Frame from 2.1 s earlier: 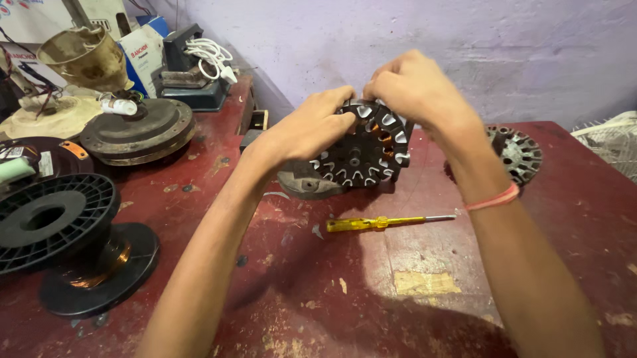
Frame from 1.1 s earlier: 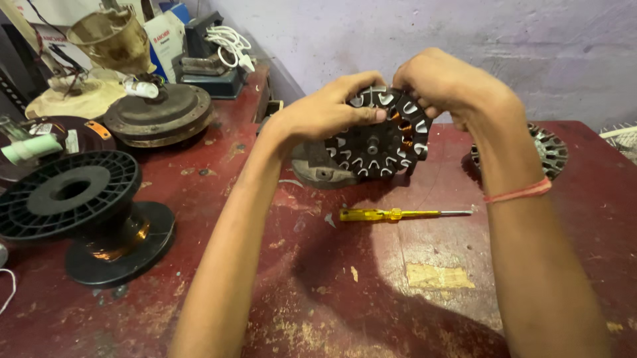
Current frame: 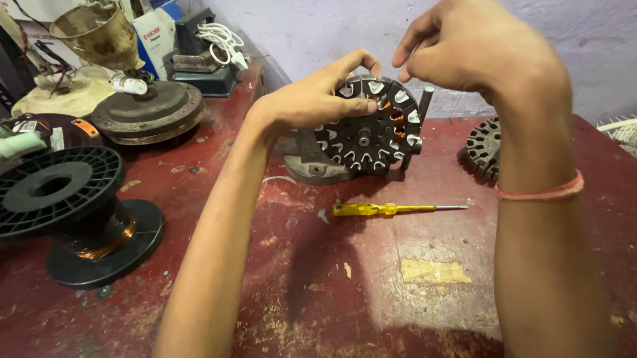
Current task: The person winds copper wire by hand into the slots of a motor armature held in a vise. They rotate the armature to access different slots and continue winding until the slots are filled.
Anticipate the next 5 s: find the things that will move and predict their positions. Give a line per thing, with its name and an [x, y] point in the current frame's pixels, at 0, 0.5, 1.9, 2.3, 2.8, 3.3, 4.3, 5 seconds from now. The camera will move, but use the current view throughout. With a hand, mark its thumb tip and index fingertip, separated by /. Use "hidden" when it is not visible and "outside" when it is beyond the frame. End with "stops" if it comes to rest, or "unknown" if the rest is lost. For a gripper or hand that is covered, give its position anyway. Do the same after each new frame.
thin copper wire strand: [398, 79] [393, 77] [365, 146] [362, 105] [342, 85] [366, 77] [361, 77] [359, 75]
left hand: [376, 110]/[377, 78] [375, 110]/[382, 87] [362, 142]/[377, 92] [392, 118]/[383, 115] [351, 124]/[349, 129] [370, 87]/[353, 83] [370, 107]/[366, 91] [370, 105]/[362, 94]
right hand: [431, 66]/[407, 62] [412, 75]/[398, 63] [372, 116]/[364, 133] [374, 94]/[371, 108] [359, 80]/[353, 79] [385, 77]/[376, 72] [368, 76]/[366, 68] [371, 72]/[365, 69]

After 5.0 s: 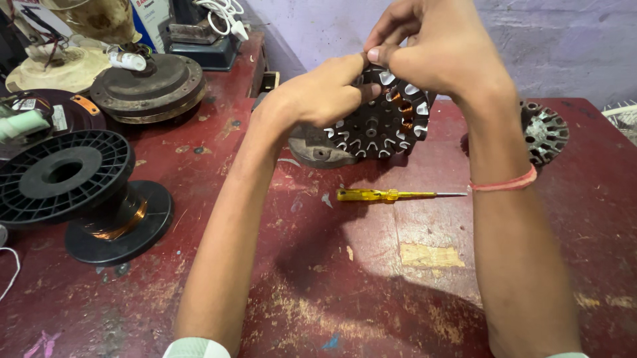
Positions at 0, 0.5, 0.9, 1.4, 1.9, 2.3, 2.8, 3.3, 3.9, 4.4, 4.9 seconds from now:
thin copper wire strand: [367, 56] [367, 56] [374, 61] [401, 67] [403, 55] [400, 58] [400, 63] [396, 63] [397, 113] [384, 125] [387, 109]
left hand: [378, 88]/[369, 75] [376, 90]/[374, 77] [375, 89]/[371, 71] [392, 98]/[385, 71] [394, 89]/[383, 68] [394, 92]/[389, 61] [372, 89]/[380, 77] [379, 76]/[378, 79] [383, 115]/[381, 78] [389, 114]/[367, 76] [394, 72]/[380, 80]
right hand: [380, 53]/[374, 49] [374, 56]/[371, 51] [377, 61]/[376, 59] [408, 71]/[407, 62] [410, 61]/[410, 52] [409, 63]/[407, 53] [410, 66]/[405, 60] [408, 63]/[401, 56] [410, 109]/[406, 109] [406, 114]/[379, 124] [403, 109]/[379, 86]

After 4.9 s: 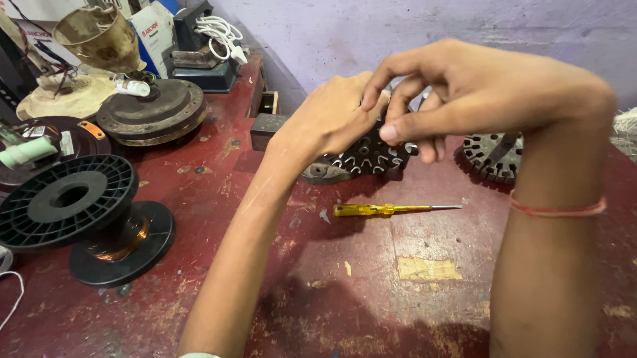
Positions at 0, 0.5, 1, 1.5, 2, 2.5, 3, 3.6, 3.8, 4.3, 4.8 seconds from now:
yellow tester screwdriver: [391, 209] [391, 209] [391, 209] [393, 205] [357, 190] stops
thin copper wire strand: [382, 129] [396, 137] [388, 133] [378, 139] [388, 132] [389, 120] [406, 86] [411, 125] [409, 123] [386, 97] [379, 93]
left hand: [388, 94]/[375, 100] [359, 140]/[332, 74] [387, 206]/[367, 183] [365, 218]/[361, 204] [336, 214]/[339, 215] [322, 231]/[320, 229] [318, 220]/[320, 214] [359, 188]/[353, 184] [410, 143]/[393, 121] [389, 104]/[382, 99] [377, 108]/[367, 101]
right hand: [397, 130]/[374, 107] [416, 139]/[385, 119] [402, 139]/[380, 122] [390, 145]/[376, 136] [401, 135]/[386, 128] [398, 127]/[388, 126] [406, 86]/[401, 78] [423, 132]/[417, 126] [419, 131]/[419, 124] [395, 101]/[395, 87] [390, 91]/[390, 85]

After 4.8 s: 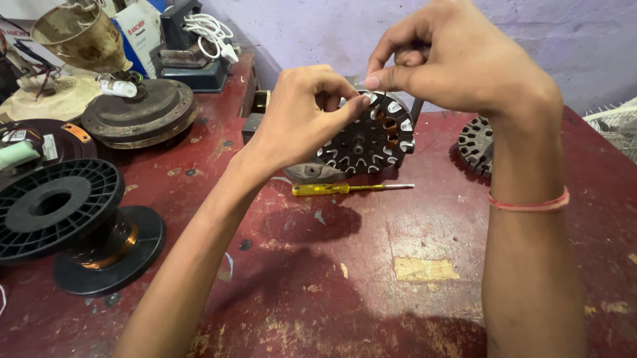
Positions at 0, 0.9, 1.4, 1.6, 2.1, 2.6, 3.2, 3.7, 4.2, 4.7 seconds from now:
thin copper wire strand: [364, 87] [354, 86] [352, 86] [353, 82] [355, 80] [374, 82] [388, 76] [389, 87] [382, 118] [379, 134]
left hand: [362, 103]/[352, 96] [363, 107]/[349, 100] [355, 103]/[347, 67] [357, 106]/[352, 78] [357, 100]/[349, 91] [358, 100]/[359, 84] [357, 101]/[357, 91] [358, 100]/[356, 91] [369, 108]/[357, 92] [368, 111]/[358, 106]
right hand: [375, 85]/[375, 79] [360, 82]/[363, 68] [359, 79]/[364, 66] [360, 74]/[365, 66] [363, 73]/[369, 68] [386, 81]/[385, 76] [395, 76]/[395, 75] [398, 87]/[397, 82] [388, 118]/[396, 115] [392, 134]/[391, 132]

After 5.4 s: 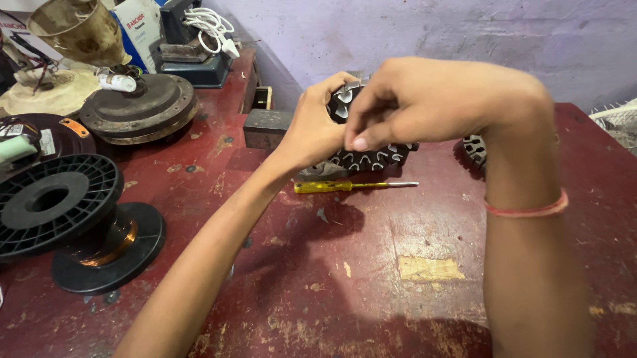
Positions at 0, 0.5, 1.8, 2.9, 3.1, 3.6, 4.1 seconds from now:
thin copper wire strand: [354, 144] [363, 67] [382, 77] [384, 105] [380, 117] [373, 122] [373, 108]
left hand: [373, 121]/[361, 90] [361, 88]/[359, 95] [365, 101]/[362, 100] [366, 100]/[362, 99] [366, 99]/[363, 94] [364, 101]/[360, 94] [374, 129]/[359, 90]
right hand: [358, 148]/[351, 138] [372, 64]/[377, 62] [393, 78]/[399, 69] [388, 105]/[400, 99] [382, 116]/[392, 103] [384, 123]/[383, 120] [377, 109]/[372, 121]

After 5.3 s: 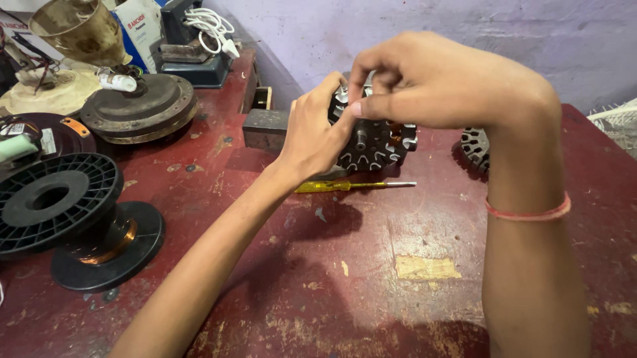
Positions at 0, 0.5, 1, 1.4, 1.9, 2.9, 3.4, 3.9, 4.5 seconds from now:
thin copper wire strand: [353, 109] [361, 81] [358, 78] [358, 77] [359, 74] [389, 76] [393, 86] [382, 125] [365, 109]
left hand: [360, 99]/[340, 93] [363, 102]/[347, 94] [364, 100]/[347, 94] [362, 102]/[353, 88] [362, 104]/[354, 85] [365, 107]/[361, 88] [365, 106]/[360, 88] [362, 105]/[357, 86] [363, 119]/[353, 85]
right hand: [365, 108]/[362, 100] [377, 77]/[375, 60] [368, 70]/[363, 61] [363, 73]/[362, 68] [363, 73]/[364, 72] [398, 75]/[396, 69] [413, 83]/[405, 79] [386, 124]/[397, 118] [382, 105]/[366, 111]

